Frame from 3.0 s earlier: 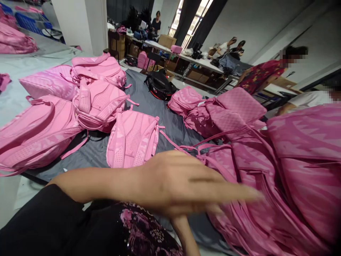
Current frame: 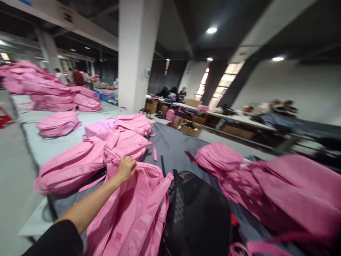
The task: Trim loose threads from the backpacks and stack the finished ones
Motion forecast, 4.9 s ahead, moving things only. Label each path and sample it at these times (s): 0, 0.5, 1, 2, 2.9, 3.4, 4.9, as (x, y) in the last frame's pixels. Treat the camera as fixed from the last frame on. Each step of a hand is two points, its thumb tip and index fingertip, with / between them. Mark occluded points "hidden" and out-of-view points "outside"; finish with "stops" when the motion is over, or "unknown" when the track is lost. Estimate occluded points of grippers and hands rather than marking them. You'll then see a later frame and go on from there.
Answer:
pink backpack: (131, 210) (124, 151) (123, 156) stops
black shark-print backpack with red lining: (198, 217) (198, 217) (169, 242) (164, 232) (168, 233) (167, 225) (156, 238)
yellow air blow gun: hidden hidden outside (192, 235) (182, 225) outside hidden
left hand: (138, 167)/(135, 167) (129, 121)/(128, 119) (148, 242)/(144, 207) (137, 219)/(140, 219) (146, 225)/(145, 212) outside (138, 215)/(142, 220)

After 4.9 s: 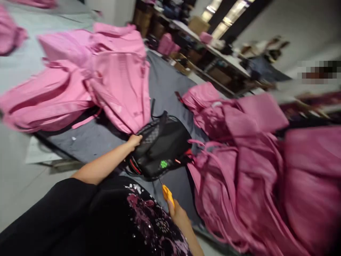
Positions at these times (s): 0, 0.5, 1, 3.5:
black shark-print backpack with red lining: (159, 147) (158, 143) (162, 146) (177, 168)
yellow air blow gun: hidden (151, 182) hidden (153, 224)
left hand: (144, 137)/(146, 140) (146, 138)/(147, 143) (147, 138)/(150, 144) (147, 193)/(168, 183)

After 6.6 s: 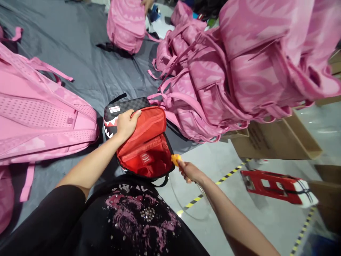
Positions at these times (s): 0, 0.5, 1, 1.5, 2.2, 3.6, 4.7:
black shark-print backpack with red lining: (141, 139) (143, 141) (147, 145) (147, 142) (146, 141) (146, 141) (144, 139)
yellow air blow gun: (176, 160) (168, 156) (150, 156) (151, 156) (149, 156) hidden (156, 166)
left hand: (140, 110)/(135, 120) (150, 114)/(143, 121) (153, 116)/(145, 123) (154, 116)/(147, 122) (144, 108)/(139, 114) (130, 156)/(123, 142) (131, 164)/(124, 146)
right hand: (177, 158)/(179, 168) (171, 157)/(162, 163) (155, 152)/(150, 159) (154, 153)/(148, 162) (155, 154)/(151, 162) unknown

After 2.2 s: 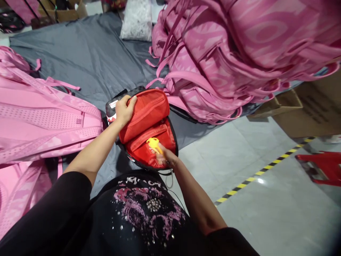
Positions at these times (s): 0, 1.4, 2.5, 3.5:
yellow air blow gun: (154, 144) hidden (162, 153) (182, 149)
left hand: (135, 96)/(133, 103) (134, 146)/(126, 134) (139, 155)/(128, 138) (145, 159)/(129, 140)

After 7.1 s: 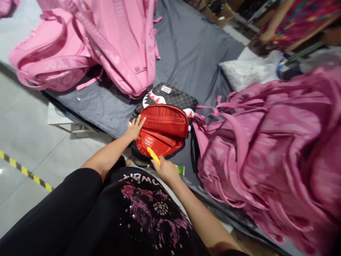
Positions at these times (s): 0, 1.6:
black shark-print backpack with red lining: (164, 124) (157, 127)
yellow air blow gun: (153, 155) (167, 162)
right hand: (156, 161)/(160, 161) (171, 167)/(168, 170)

